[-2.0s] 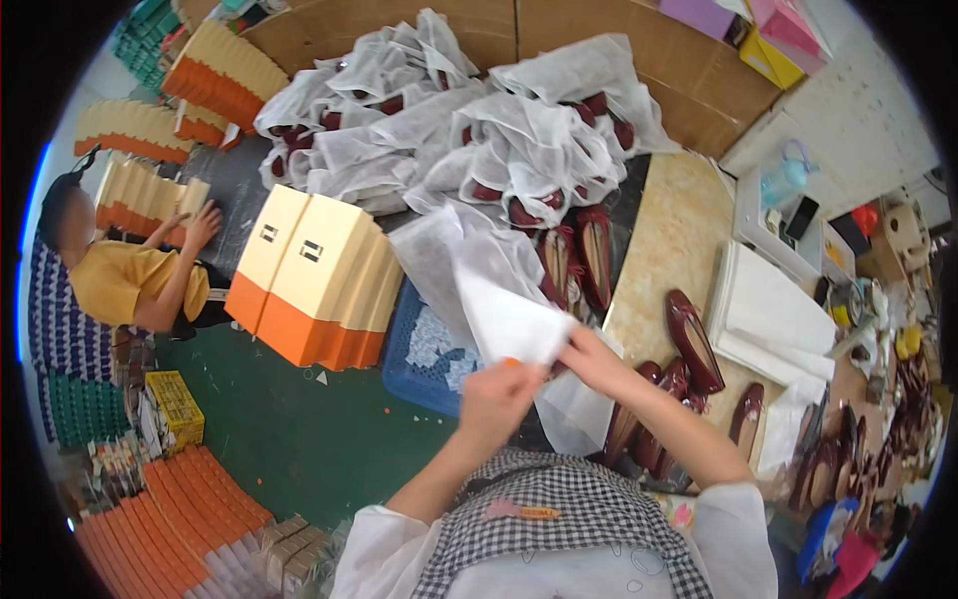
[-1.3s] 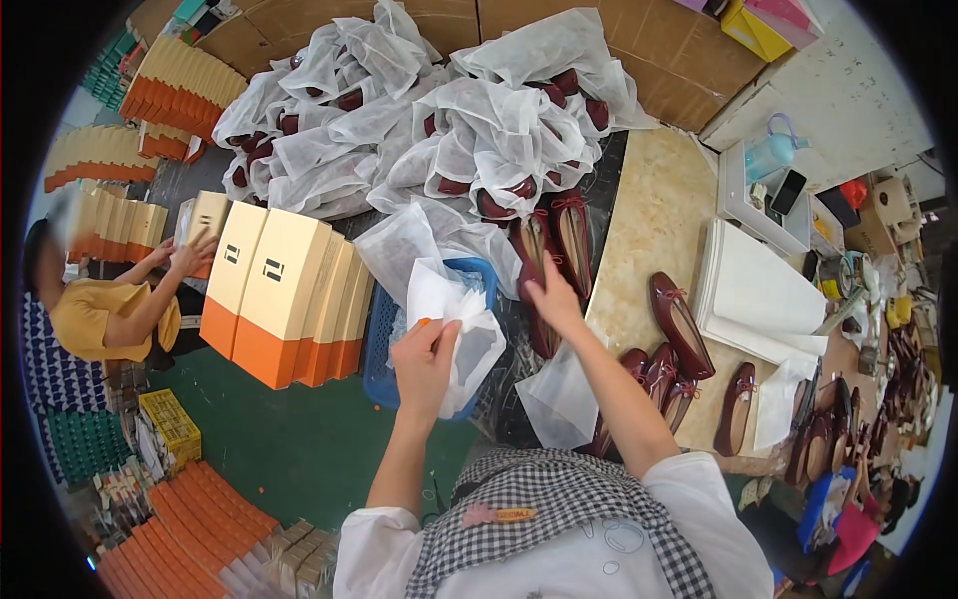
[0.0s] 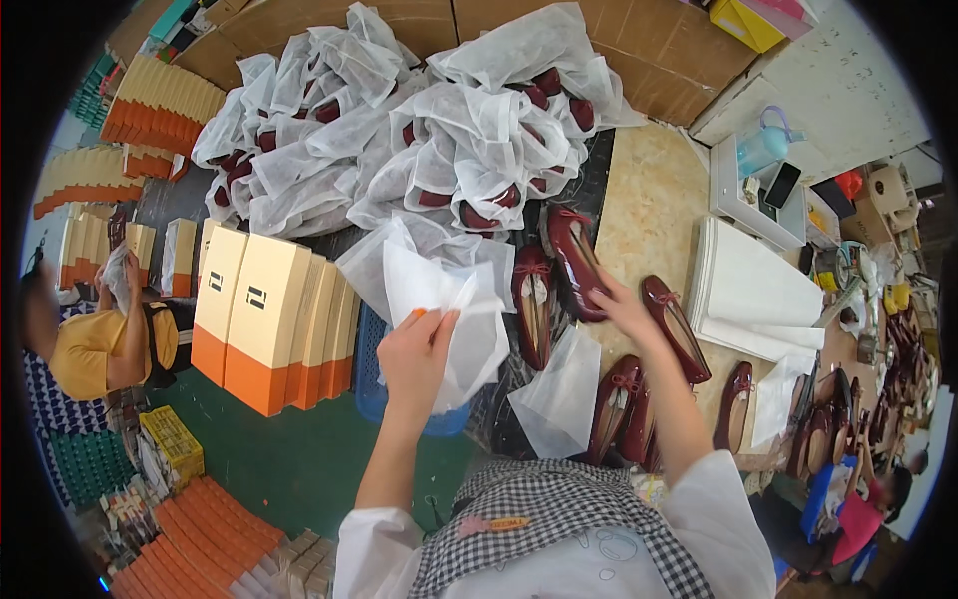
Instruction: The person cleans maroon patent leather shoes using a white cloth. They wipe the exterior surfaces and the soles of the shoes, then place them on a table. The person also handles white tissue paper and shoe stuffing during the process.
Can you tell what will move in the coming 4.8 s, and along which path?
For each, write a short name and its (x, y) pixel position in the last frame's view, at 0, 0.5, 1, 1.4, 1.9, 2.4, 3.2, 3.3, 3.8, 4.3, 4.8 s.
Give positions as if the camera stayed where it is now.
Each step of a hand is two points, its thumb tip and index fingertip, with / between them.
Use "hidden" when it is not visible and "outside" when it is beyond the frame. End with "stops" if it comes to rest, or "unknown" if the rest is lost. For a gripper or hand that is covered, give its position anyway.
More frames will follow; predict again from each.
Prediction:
maroon patent flat shoe: (576, 262) (348, 152) hidden hidden hidden hidden hidden hidden hidden hidden hidden
maroon patent flat shoe: (533, 304) (533, 304) (533, 295) (531, 415) hidden hidden hidden hidden hidden hidden hidden
maroon patent flat shoe: (673, 412) (673, 412) (673, 412) (673, 412) (673, 412) (673, 412) (673, 412) (673, 412) (618, 463) (512, 448) hidden
small bunch of white shoe bags: (446, 317) (388, 353) (435, 370) (437, 352) (427, 367) (534, 366) (492, 403) (528, 403) (498, 366) (504, 432) hidden
white fabric shoe bag: (557, 395) (557, 395) (557, 395) (557, 395) (557, 395) (557, 395) (557, 395) (557, 395) (557, 395) (557, 395) (584, 397)
left hand: (451, 315)/(435, 334) (361, 357)/(366, 384) (435, 353)/(429, 362) (488, 377)/(478, 383) (407, 374)/(423, 391) (545, 365)/(529, 376) (440, 390)/(447, 408) (481, 392)/(482, 406) (586, 389)/(575, 383) (549, 508)/(561, 511) (544, 351)/(531, 338)
right hand: (590, 296)/(595, 265) (397, 314)/(385, 280) (530, 348)/(544, 311) (561, 440)/(541, 396) (462, 378)/(465, 367) (683, 381)/(682, 351) (518, 424)/(524, 407) (604, 419)/(617, 403) (652, 504)/(659, 478) (530, 452)/(510, 430) (575, 441)/(566, 426)

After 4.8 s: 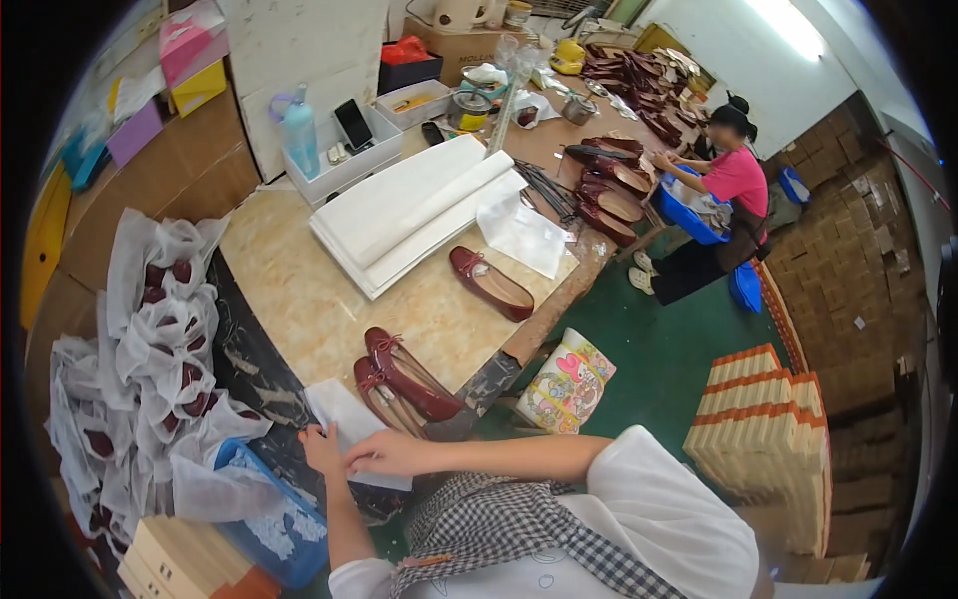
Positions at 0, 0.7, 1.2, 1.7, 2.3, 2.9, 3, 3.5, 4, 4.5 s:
maroon patent flat shoe: (412, 376) (412, 376) (387, 419) (118, 453) hidden hidden hidden hidden hidden hidden
white fabric shoe bag: (356, 428) (323, 466) (277, 482) (110, 478) hidden hidden hidden hidden hidden hidden
left hand: (334, 427)/(319, 429) (283, 458)/(291, 464) (286, 446)/(284, 444) (315, 536)/(282, 531) (522, 564)/(518, 565) (613, 505)/(608, 500) (624, 517)/(619, 512) (616, 537)/(609, 524) (617, 598)/(610, 593) outside
right hand: (358, 466)/(346, 464) (373, 456)/(381, 450) (453, 431)/(428, 412) (147, 483)/(138, 464) (489, 594)/(492, 595) outside outside outside outside outside

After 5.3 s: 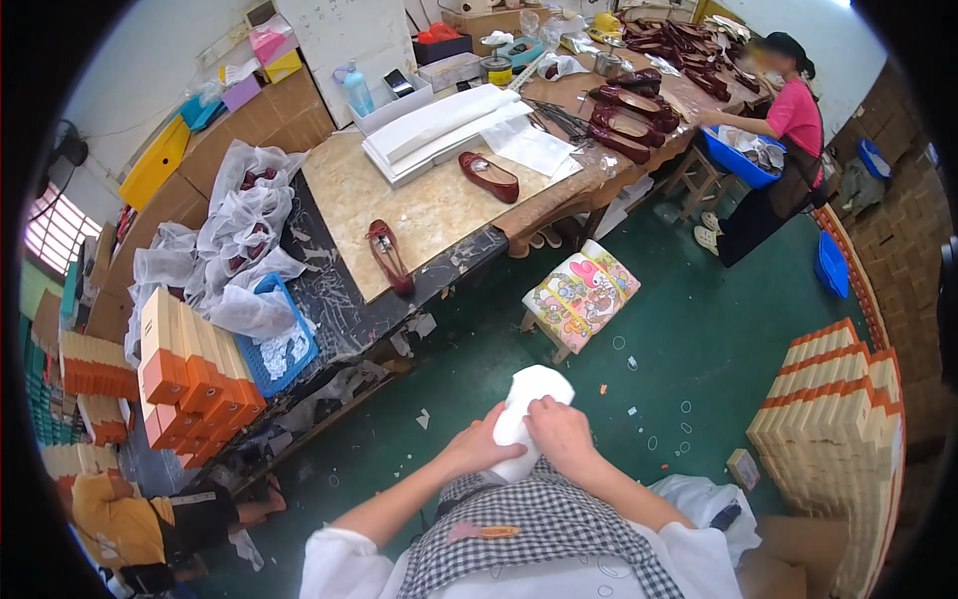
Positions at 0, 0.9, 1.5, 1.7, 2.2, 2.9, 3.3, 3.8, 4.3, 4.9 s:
thick bundle of white shoe bags: (527, 419) (496, 288) (444, 253) (433, 236) (434, 211) (479, 224) (429, 188) (408, 171) (423, 172) (427, 177)
left hand: (523, 451)/(499, 404) (506, 309)/(464, 294) (443, 268)/(421, 243) (434, 255)/(412, 230) (408, 223)/(424, 208) (444, 223)/(476, 219) (399, 195)/(424, 205) (396, 196)/(414, 198) (419, 199)/(427, 197) (435, 212)/(435, 193)
right hand: (533, 421)/(538, 413) (495, 280)/(494, 278) (438, 238)/(442, 241) (431, 219)/(432, 228) (529, 176)/(535, 183) (620, 151)/(623, 156) (521, 189)/(519, 185) (418, 173)/(425, 166) (420, 179)/(425, 164) (430, 193)/(430, 172)

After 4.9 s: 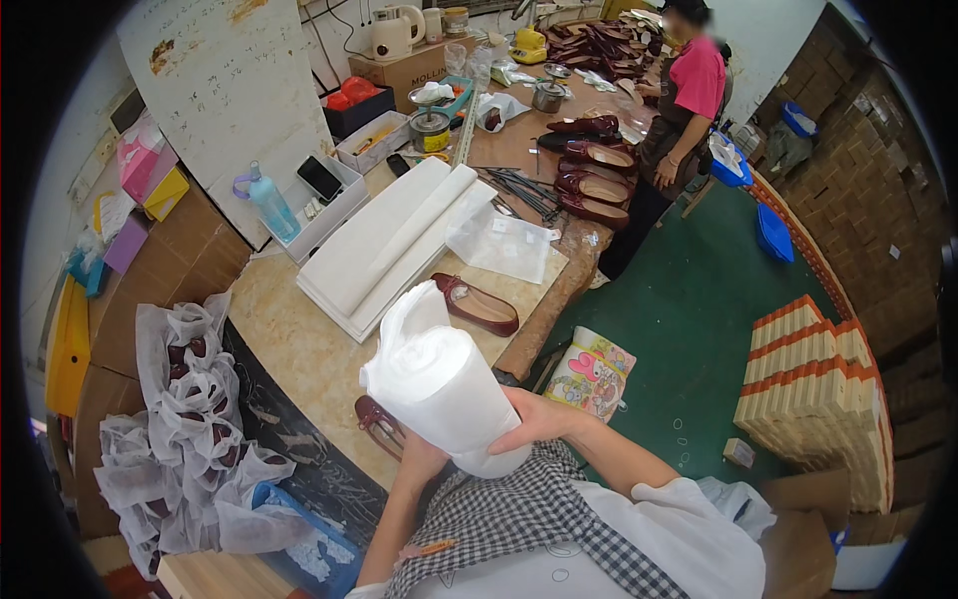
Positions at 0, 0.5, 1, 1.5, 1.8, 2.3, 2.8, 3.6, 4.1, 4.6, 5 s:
maroon patent flat shoe: (380, 427) (380, 427) (380, 427) (380, 427) (380, 427) (380, 427) (380, 427) (401, 396) (403, 440) (396, 456) (377, 456)
thick bundle of white shoe bags: (442, 383) (456, 385) (469, 418) (444, 401) (367, 445) (330, 517) (339, 488) (368, 479) stops
left hand: (470, 428)/(452, 393) (435, 417)/(413, 374) (396, 361)/(469, 365) (398, 434)/(377, 401) (342, 483)/(320, 449) (372, 490)/(369, 493) (400, 467)/(395, 463) (414, 451)/(413, 454) (375, 473)/(382, 470) (380, 465)/(383, 454) (393, 450)/(389, 449)
right hand: (492, 454)/(459, 399) (501, 456)/(474, 402) (522, 478)/(485, 406) (501, 418)/(501, 387) (452, 462)/(440, 436) (467, 468)/(453, 453) (491, 399)/(479, 388) (459, 410)/(434, 399) (472, 429)/(452, 431) (463, 439)/(448, 441) (441, 434)/(425, 440)

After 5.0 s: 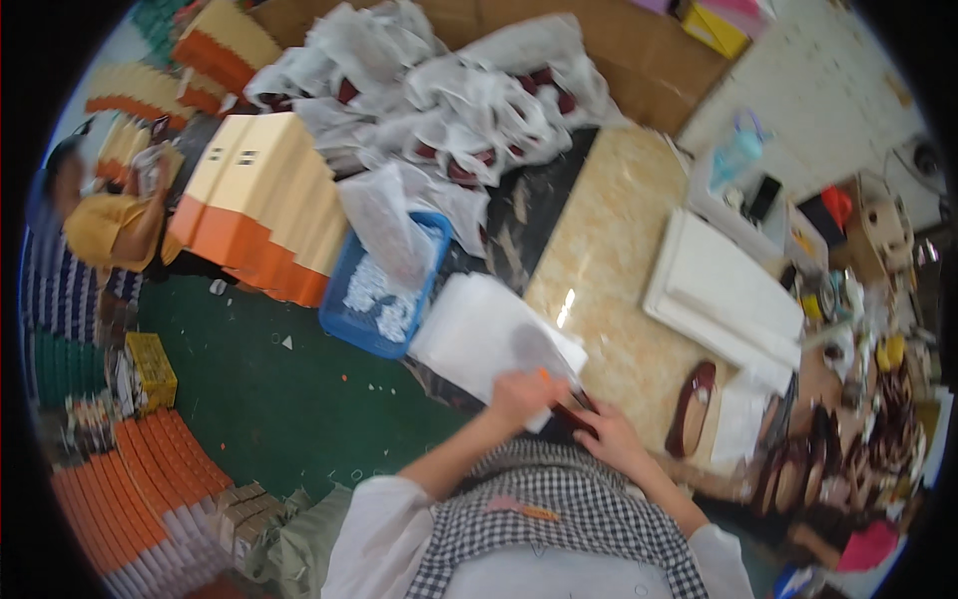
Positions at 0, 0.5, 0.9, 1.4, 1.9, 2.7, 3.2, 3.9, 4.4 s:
maroon flat shoe with paper stuffing: (690, 409) (690, 409) (690, 409) (690, 409) (690, 409) (690, 409) (690, 409) (690, 409) (672, 402)
white fabric shoe bag: (739, 418) (739, 418) (739, 418) (739, 418) (739, 418) (738, 409) (674, 371) (530, 330) (530, 330)
left hand: (557, 386)/(558, 382) (392, 336)/(386, 302) (640, 391)/(675, 387) (609, 374)/(596, 375) (576, 441)/(567, 438) (613, 474)/(609, 472) (647, 372)/(658, 357) (484, 345)/(467, 320) (637, 392)/(639, 365)
right hand: (581, 428)/(569, 411) (374, 293)/(369, 237) (663, 427)/(629, 388) (627, 501)/(623, 510) (640, 486)/(636, 490) (719, 454)/(724, 444) (685, 444)/(688, 435) (796, 482)/(803, 478) (799, 475)/(804, 468)

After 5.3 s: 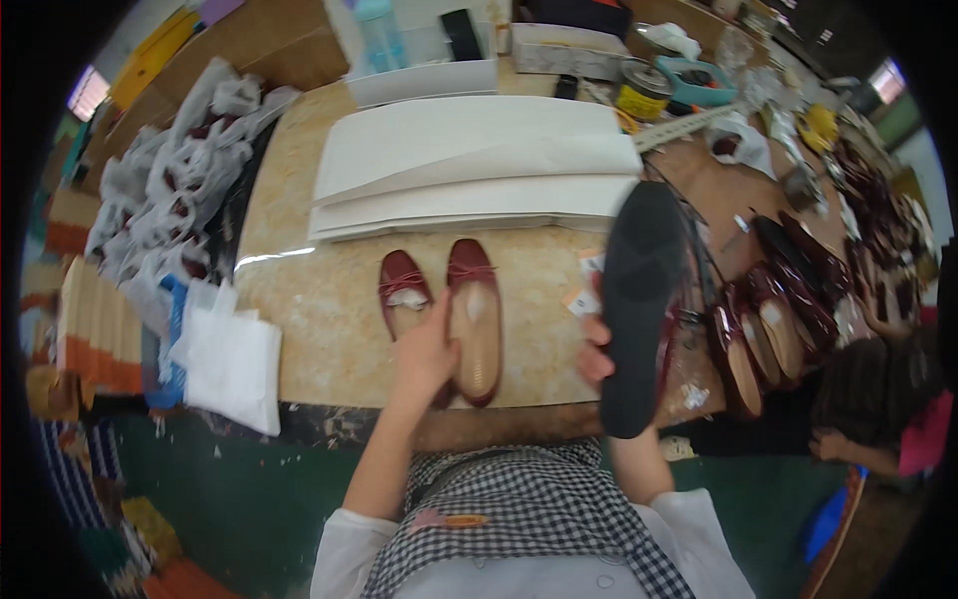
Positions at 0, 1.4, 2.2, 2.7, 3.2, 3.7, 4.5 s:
maroon patent flat shoe: (474, 320) (441, 313) (422, 325) (467, 317) (456, 306) (460, 312) (460, 312)
maroon patent flat shoe: (641, 308) (518, 329) (508, 296) stops
white tissue paper sheet: (472, 150) (472, 150) (472, 150) (472, 150) (472, 150) (480, 157) (581, 308)
left hand: (454, 339)/(444, 289) (447, 418)/(436, 374) (383, 395)/(410, 350) (356, 425)/(430, 353) (480, 398)/(459, 387) (489, 186)/(485, 179) (547, 369)/(541, 336)
right hand: (656, 306)/(599, 279) (561, 343)/(558, 310) (555, 333)/(553, 301) (517, 340)/(528, 273) (573, 323)/(583, 278) (577, 356)/(603, 304) (585, 317)/(580, 296)

